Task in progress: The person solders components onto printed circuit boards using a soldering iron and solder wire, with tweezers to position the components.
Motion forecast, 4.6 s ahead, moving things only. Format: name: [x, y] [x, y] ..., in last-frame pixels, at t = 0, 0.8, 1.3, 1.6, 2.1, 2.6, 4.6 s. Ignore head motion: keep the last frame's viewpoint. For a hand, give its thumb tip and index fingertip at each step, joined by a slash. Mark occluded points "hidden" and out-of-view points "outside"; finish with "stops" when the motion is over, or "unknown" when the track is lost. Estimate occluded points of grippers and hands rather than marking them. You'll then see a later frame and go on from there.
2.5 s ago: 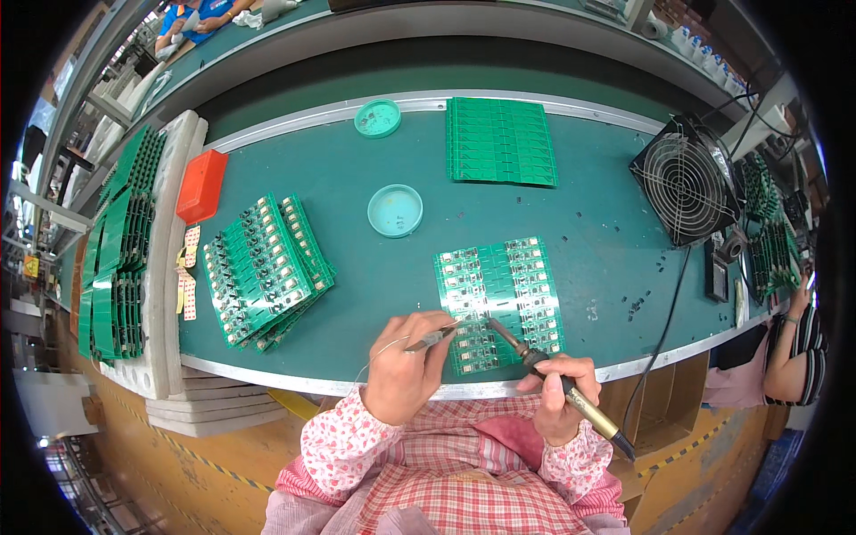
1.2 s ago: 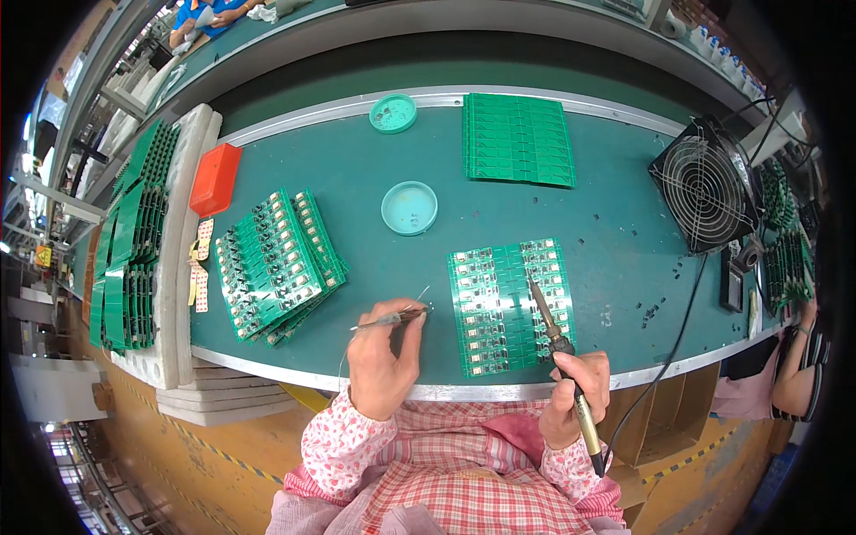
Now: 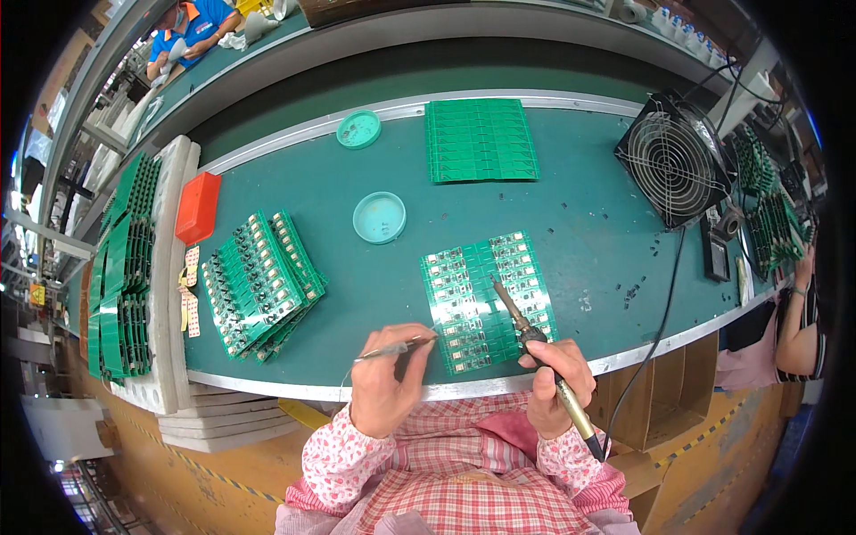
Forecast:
soldering iron: [548, 365] [550, 370] [551, 394] [551, 396] [549, 393] [542, 391] [532, 339]
metal tweezers: [396, 349] [413, 355] [417, 352] [418, 353] [419, 355] [421, 354] [369, 320]
thin solder wire: [361, 354] [373, 356] [376, 359] [377, 359] [377, 359] [379, 360] [341, 336]
left hand: [419, 344]/[419, 334] [435, 348]/[437, 335] [435, 349]/[437, 336] unknown
right hand: [534, 368]/[534, 342] [534, 368]/[536, 346] [532, 389]/[547, 373] [533, 395]/[549, 379] [525, 385]/[538, 374] [510, 378]/[524, 371] [511, 348]/[522, 315]

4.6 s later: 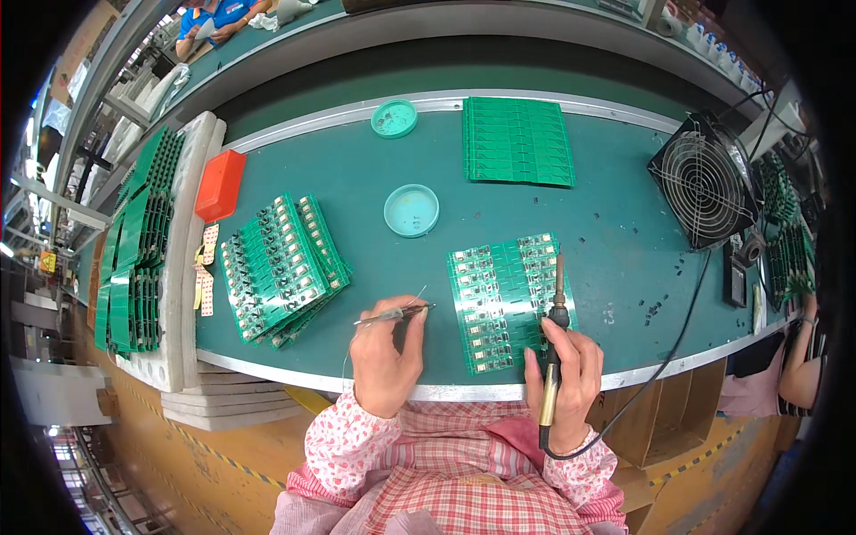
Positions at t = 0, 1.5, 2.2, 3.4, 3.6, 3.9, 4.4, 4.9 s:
soldering iron: [554, 348] [560, 364] [572, 379] [559, 424] [559, 417] [555, 411] [548, 415] [596, 367]
metal tweezers: [392, 314] [428, 357] [437, 362] stops
thin solder wire: [361, 328] [392, 363] [399, 363] stops
left hand: [416, 315]/[412, 307] [453, 355]/[457, 345] [458, 357]/[462, 345] stops
right hand: [531, 354]/[547, 322] [541, 357]/[550, 342] [547, 374]/[562, 362] [535, 422]/[551, 410] [533, 406]/[547, 398] [526, 401]/[540, 392] [525, 408]/[532, 402] [574, 361]/[581, 346]

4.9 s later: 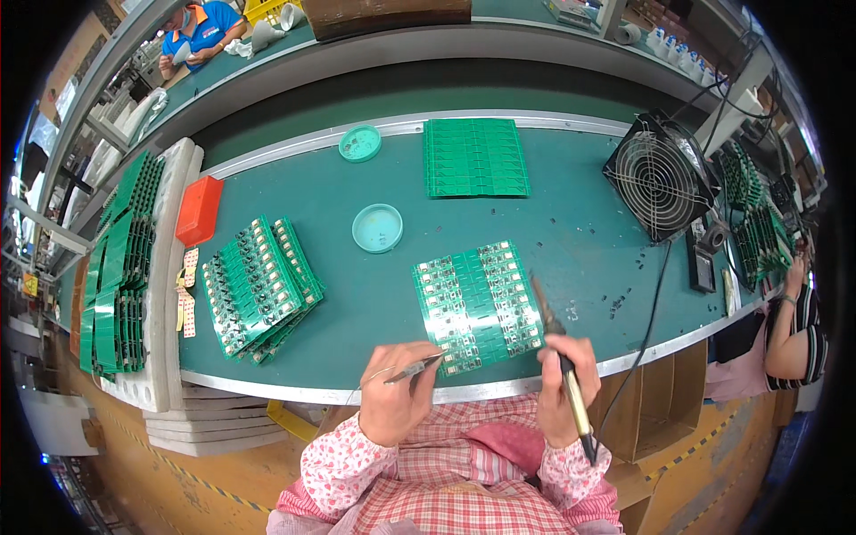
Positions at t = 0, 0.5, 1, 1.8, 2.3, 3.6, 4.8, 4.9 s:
soldering iron: [564, 361] [560, 333] [566, 328] [555, 321] [565, 335] [582, 331] [563, 334] [563, 334]
metal tweezers: [416, 368] [373, 348] [366, 342] [351, 332] [364, 291] [387, 245] [381, 252] [380, 244]
thin solder wire: [379, 373] [441, 482] outside [367, 407] [321, 317] [311, 293] [323, 293] [321, 286]
green circuit board panel with components: [477, 306] [477, 306] [477, 306] [482, 310] [492, 316] [492, 308] stops
left hand: [433, 364]/[435, 354] [418, 373]/[417, 358] outside [388, 372]/[379, 354] [379, 323]/[372, 314] [378, 281]/[377, 273] [368, 292]/[363, 263] [373, 282]/[371, 255]
right hand: [542, 358]/[547, 343] [544, 323]/[547, 308] [553, 315]/[554, 300] [519, 324]/[550, 290] [526, 353]/[562, 307] [558, 342]/[575, 305] [539, 344]/[542, 331] [539, 345]/[542, 331]

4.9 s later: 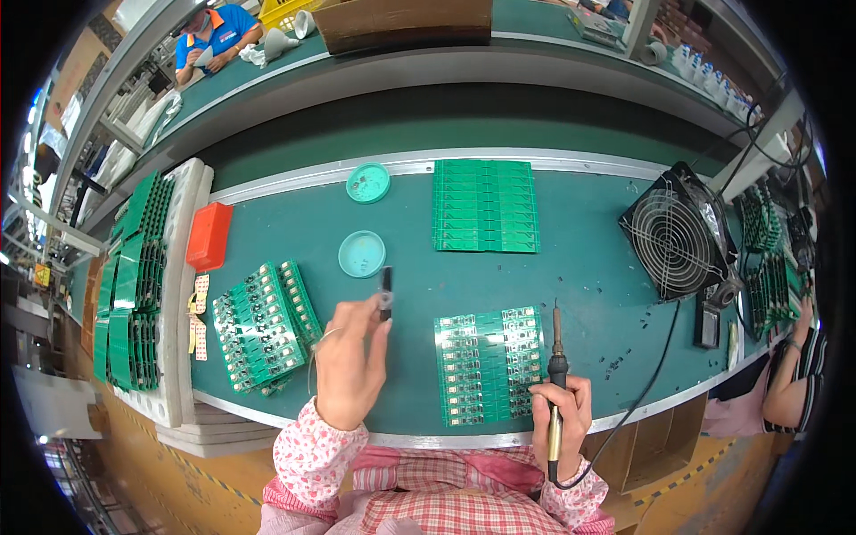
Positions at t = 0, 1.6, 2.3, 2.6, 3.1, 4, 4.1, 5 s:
metal tweezers: [385, 294] [392, 295] [384, 298] [387, 302] [384, 303] [385, 304] [385, 304] [390, 334]
thin solder wire: [326, 334] [355, 319] [346, 316] [348, 319] [347, 319] [349, 323] [350, 323] [352, 352]
left hand: [376, 331]/[375, 306] [412, 299]/[409, 290] [406, 303]/[403, 293] [406, 305]/[405, 293] [408, 305]/[406, 294] [408, 307]/[407, 296] [408, 307]/[407, 297] [411, 337]/[413, 327]

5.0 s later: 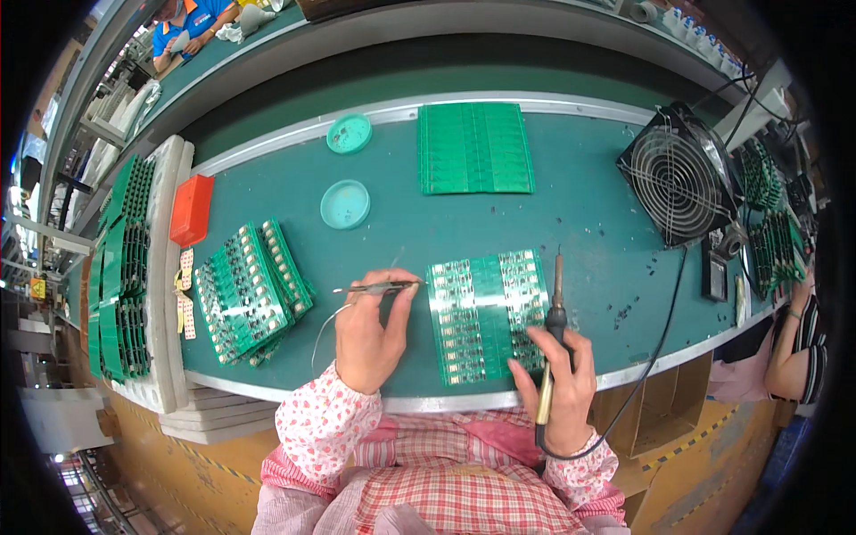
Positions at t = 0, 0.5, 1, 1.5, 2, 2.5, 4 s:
soldering iron: [551, 348] [549, 325] [560, 372] [561, 388] [545, 426] [532, 427] [529, 418]
metal tweezers: [379, 288] [401, 361] [411, 363] [417, 369] stops
thin solder wire: [338, 310] [364, 376] [371, 376] [380, 379] stops
left hand: [402, 290]/[403, 278] [426, 361]/[429, 351] [432, 362]/[435, 352] [435, 363]/[440, 352] stops
right hand: [519, 365]/[535, 332] [522, 337]/[536, 302] [538, 371]/[546, 358] [538, 383]/[549, 373] [535, 425]/[539, 410] [514, 432]/[526, 417] [509, 418]/[515, 409]

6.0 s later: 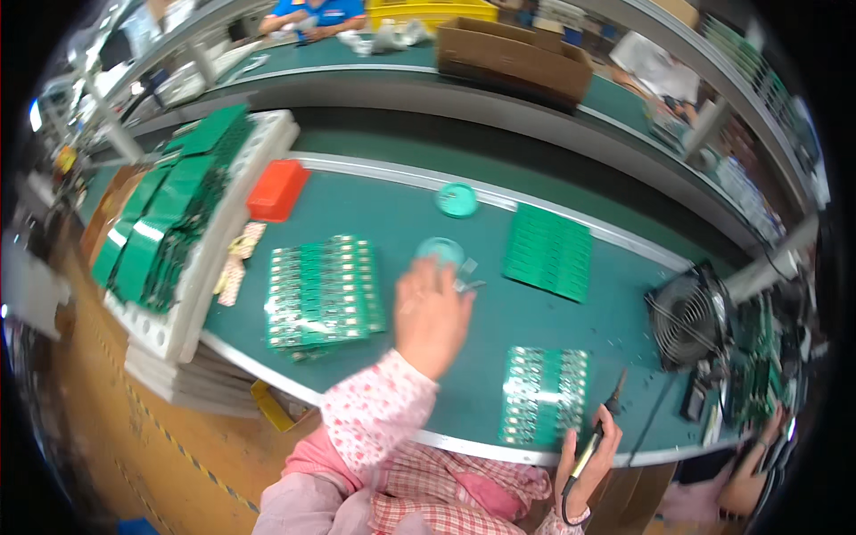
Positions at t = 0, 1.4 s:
soldering iron: [598, 431] [558, 438]
metal tweezers: [467, 286] [437, 291]
left hand: [463, 301]/[449, 274] [511, 449]/[506, 435]
right hand: [574, 435]/[602, 411] [539, 439]/[542, 439]

